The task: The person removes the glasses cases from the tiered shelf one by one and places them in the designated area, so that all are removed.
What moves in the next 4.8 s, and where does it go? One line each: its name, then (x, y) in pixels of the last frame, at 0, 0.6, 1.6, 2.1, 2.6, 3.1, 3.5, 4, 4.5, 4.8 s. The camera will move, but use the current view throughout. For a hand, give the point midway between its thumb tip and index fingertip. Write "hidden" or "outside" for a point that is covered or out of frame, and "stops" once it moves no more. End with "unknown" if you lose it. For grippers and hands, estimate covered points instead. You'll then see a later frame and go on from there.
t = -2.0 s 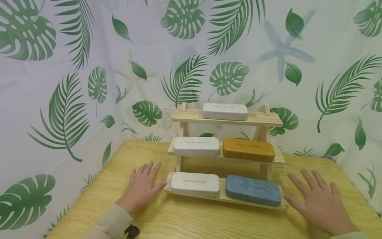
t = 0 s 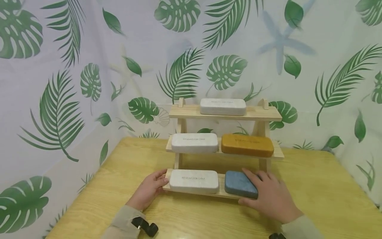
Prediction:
blue glasses case: (252, 185) (252, 186) (261, 196) (283, 194) (297, 186) (297, 172) (291, 165) (289, 164) (289, 161) (289, 160)
right hand: (241, 179) (243, 179) (252, 188) (274, 187) (289, 179) (290, 167) (283, 160) (283, 160) (281, 156) (280, 156)

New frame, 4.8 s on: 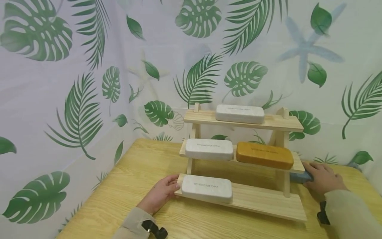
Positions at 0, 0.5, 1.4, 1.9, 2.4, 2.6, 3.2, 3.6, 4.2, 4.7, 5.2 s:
right hand: (298, 168) (299, 168) (298, 164) (295, 164) (284, 166) (280, 168) (264, 171) (244, 176) (222, 182) (213, 180) (208, 181)

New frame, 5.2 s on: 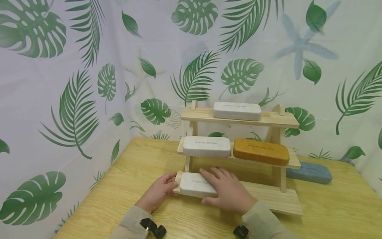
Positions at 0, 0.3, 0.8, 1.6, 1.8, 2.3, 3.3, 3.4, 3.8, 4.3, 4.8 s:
white glasses case: (204, 185) (204, 185) (205, 186) (205, 186) (206, 187) (208, 191) (234, 178) (238, 176) (255, 170) (268, 169) (290, 173)
right hand: (206, 179) (205, 178) (205, 180) (206, 180) (207, 181) (209, 184) (232, 173) (236, 171) (252, 166) (263, 164) (284, 168)

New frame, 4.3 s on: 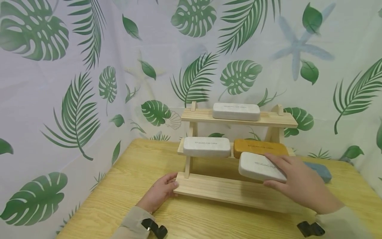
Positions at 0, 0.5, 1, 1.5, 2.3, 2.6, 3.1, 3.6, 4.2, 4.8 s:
white glasses case: (267, 169) (290, 171) (312, 180) (322, 183) (310, 181) stops
right hand: (262, 164) (283, 167) (304, 175) (315, 175) (301, 177) (299, 177) (299, 176) (300, 175) (298, 175) (293, 165)

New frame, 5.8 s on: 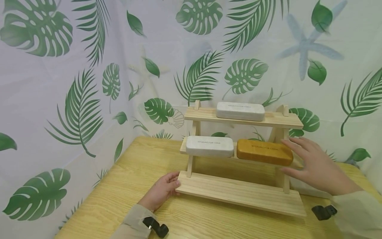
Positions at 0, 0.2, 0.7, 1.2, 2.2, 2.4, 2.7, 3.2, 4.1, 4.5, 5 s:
orange glasses case: (264, 152) (264, 152) (264, 152) (264, 152) (265, 151) (265, 152) (266, 155) (268, 159) (276, 168) (283, 170) (292, 175)
right hand: (279, 152) (273, 150) (263, 147) (255, 145) (250, 147) (251, 148) (251, 151) (253, 154) (262, 163) (268, 166) (277, 170)

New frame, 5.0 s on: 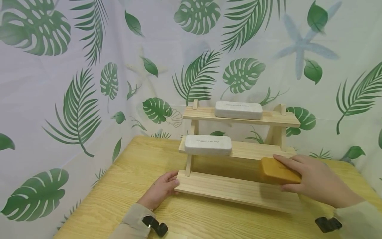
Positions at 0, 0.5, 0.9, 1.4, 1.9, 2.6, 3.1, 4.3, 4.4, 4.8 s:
orange glasses case: (289, 173) (302, 178) (313, 183) (331, 192) (325, 198) (320, 199) stops
right hand: (274, 168) (288, 171) (298, 178) (317, 184) (311, 190) (305, 192) stops

